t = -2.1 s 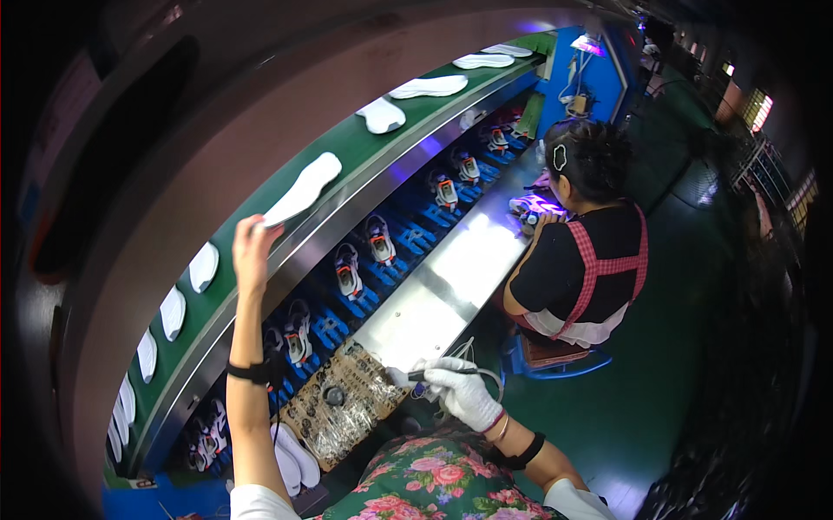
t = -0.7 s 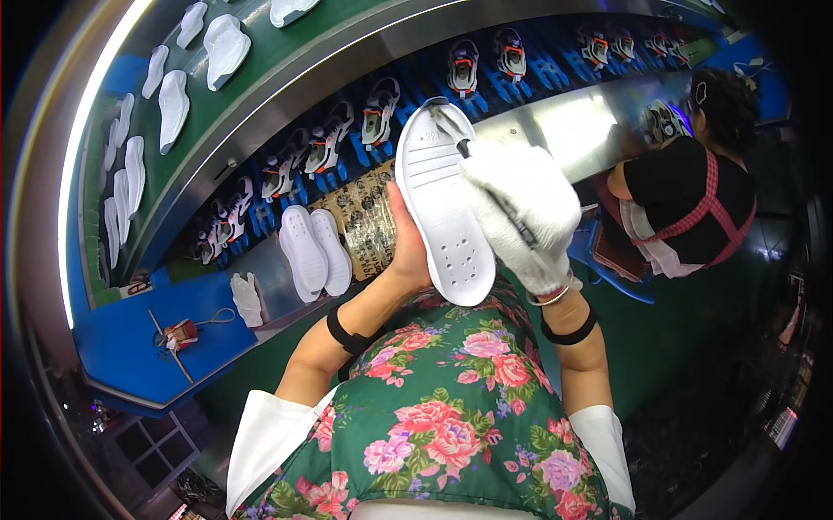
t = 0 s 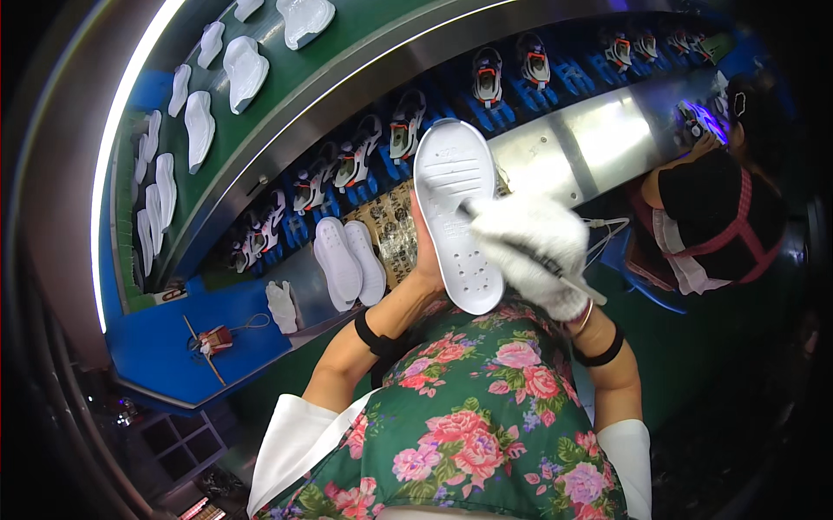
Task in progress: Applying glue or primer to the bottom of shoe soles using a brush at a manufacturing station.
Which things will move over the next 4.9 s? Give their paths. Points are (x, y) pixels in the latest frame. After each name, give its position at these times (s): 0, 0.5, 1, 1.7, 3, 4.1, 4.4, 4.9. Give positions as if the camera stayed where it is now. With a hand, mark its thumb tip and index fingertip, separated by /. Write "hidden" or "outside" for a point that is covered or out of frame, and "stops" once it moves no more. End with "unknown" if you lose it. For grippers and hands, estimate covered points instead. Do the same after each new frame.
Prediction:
glue brush with tube: (476, 217) (471, 242) (478, 236) (482, 264) (543, 139) (502, 213) (497, 240) (512, 230)
white shoe sole: (458, 216) (447, 199) (437, 181) (469, 179) (511, 191) (470, 145) (471, 145) (504, 148)
left hand: (403, 195)/(478, 183) (387, 182)/(470, 179) (381, 166)/(467, 171) (421, 133)/(498, 154) (470, 186)/(530, 183) (425, 150)/(508, 139) (424, 141)/(502, 131) (448, 138)/(521, 144)
right hand: (493, 237)/(485, 219) (482, 270)/(473, 258) (492, 276)/(488, 264) (504, 259)/(498, 250) (552, 204)/(546, 169) (514, 250)/(513, 240) (510, 271)/(507, 262) (530, 260)/(530, 251)

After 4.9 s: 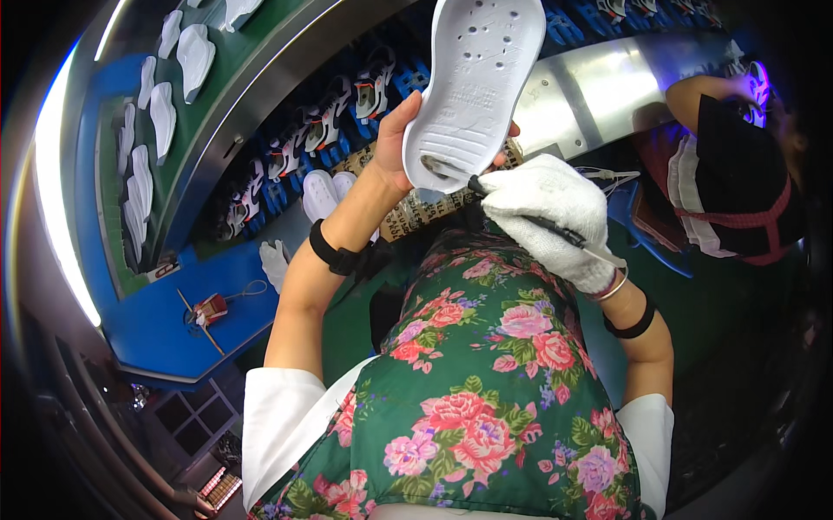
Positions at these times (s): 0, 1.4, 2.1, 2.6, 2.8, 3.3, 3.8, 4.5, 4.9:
glue brush with tube: (476, 186) (590, 147) (583, 145) (509, 129) (497, 129) (475, 104) (471, 101) (462, 133) (450, 186)
white shoe sole: (471, 91) outside stops
white shoe sole: hidden hidden hidden (449, 212) (469, 209) (455, 160) (454, 157) (440, 129) (433, 106)
left hand: (401, 85)/(493, 86) outside outside (421, 122)/(439, 126) (419, 143)/(493, 163) (391, 139)/(488, 131) (395, 135)/(480, 122) (376, 117)/(453, 104) (361, 107)/(455, 92)
right hand: (501, 221)/(498, 211) (603, 162)/(605, 152) (594, 156)/(593, 143) (537, 148)/(533, 126) (520, 146)/(514, 125) (495, 144)/(490, 117) (487, 157)/(479, 126) (486, 175)/(480, 157) (469, 225)/(456, 211)

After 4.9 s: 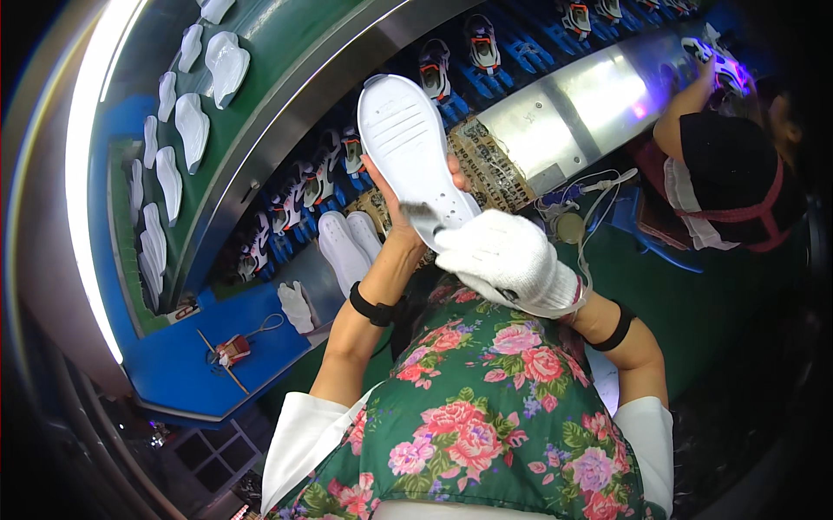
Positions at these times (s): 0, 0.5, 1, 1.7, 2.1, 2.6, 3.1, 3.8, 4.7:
glue brush with tube: (440, 234) (444, 224) (473, 223) (488, 177) (502, 109) (497, 128) (473, 192) (513, 209) (516, 218)
white shoe sole: (414, 162) (427, 156) (448, 158) (456, 161) (481, 151) (477, 159) (449, 125) (461, 114) (504, 93)
left hand: (353, 162)/(438, 138) (363, 128)/(452, 123) (404, 125)/(478, 136) (405, 176)/(458, 154) (431, 156)/(503, 142) (437, 164)/(497, 151) (404, 139)/(489, 112) (399, 121)/(492, 105) (455, 91)/(521, 92)
right hand: (463, 268)/(448, 257) (470, 257)/(460, 247) (494, 228)/(486, 216) (510, 201)/(507, 184) (528, 164)/(517, 128) (520, 181)/(505, 154) (497, 215)/(491, 196) (519, 228)/(518, 213) (539, 241)/(538, 221)

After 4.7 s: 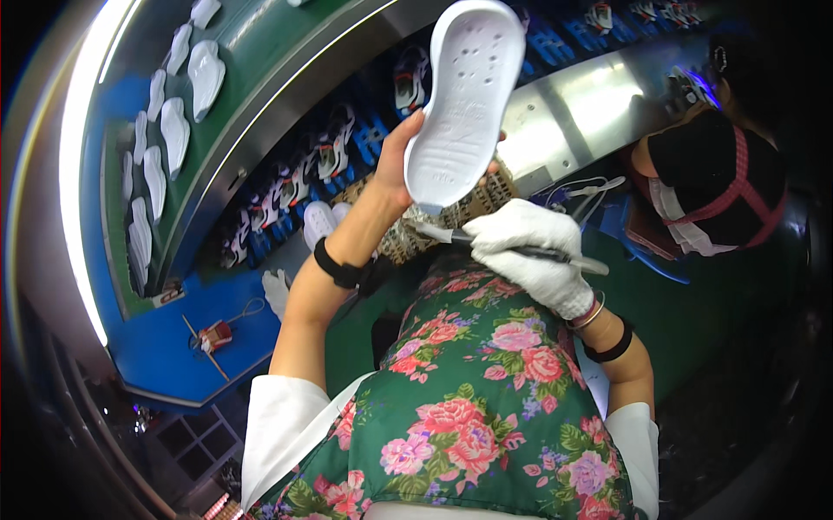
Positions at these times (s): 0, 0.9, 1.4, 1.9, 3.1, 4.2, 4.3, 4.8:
glue brush with tube: (461, 237) (581, 167) (597, 184) (567, 178) (616, 144) (544, 122) (524, 129) (471, 151)
white shoe sole: (463, 107) outside stops
white shoe sole: hidden hidden hidden outside outside (450, 180) (457, 220) (468, 197)
left hand: (411, 106)/(484, 105) outside outside outside outside (407, 100)/(411, 110) (436, 147)/(445, 155) (406, 167)/(473, 159)
right hand: (484, 259)/(482, 240) (594, 186)/(592, 172) (609, 195)/(610, 183) (581, 188)/(578, 176) (624, 158)/(627, 148) (560, 134)/(558, 120) (547, 137)/(541, 121) (496, 173)/(488, 151)

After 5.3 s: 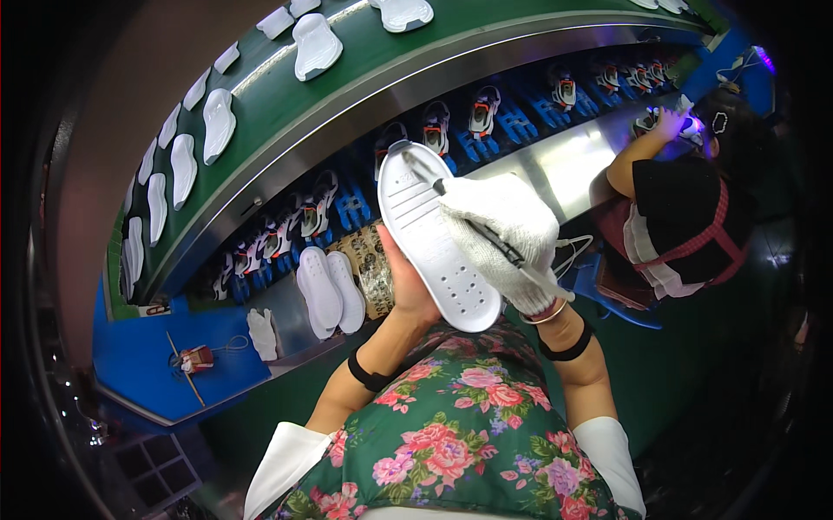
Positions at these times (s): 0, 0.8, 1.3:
glue brush with tube: (441, 188) (449, 179) (421, 242)
white shoe sole: (437, 238) (430, 223) (404, 201)
left hand: (372, 227)/(438, 194) (368, 208)/(444, 187) (357, 201)/(439, 196)
right hand: (459, 222)/(456, 199) (471, 217)/(466, 193) (442, 274)/(430, 257)

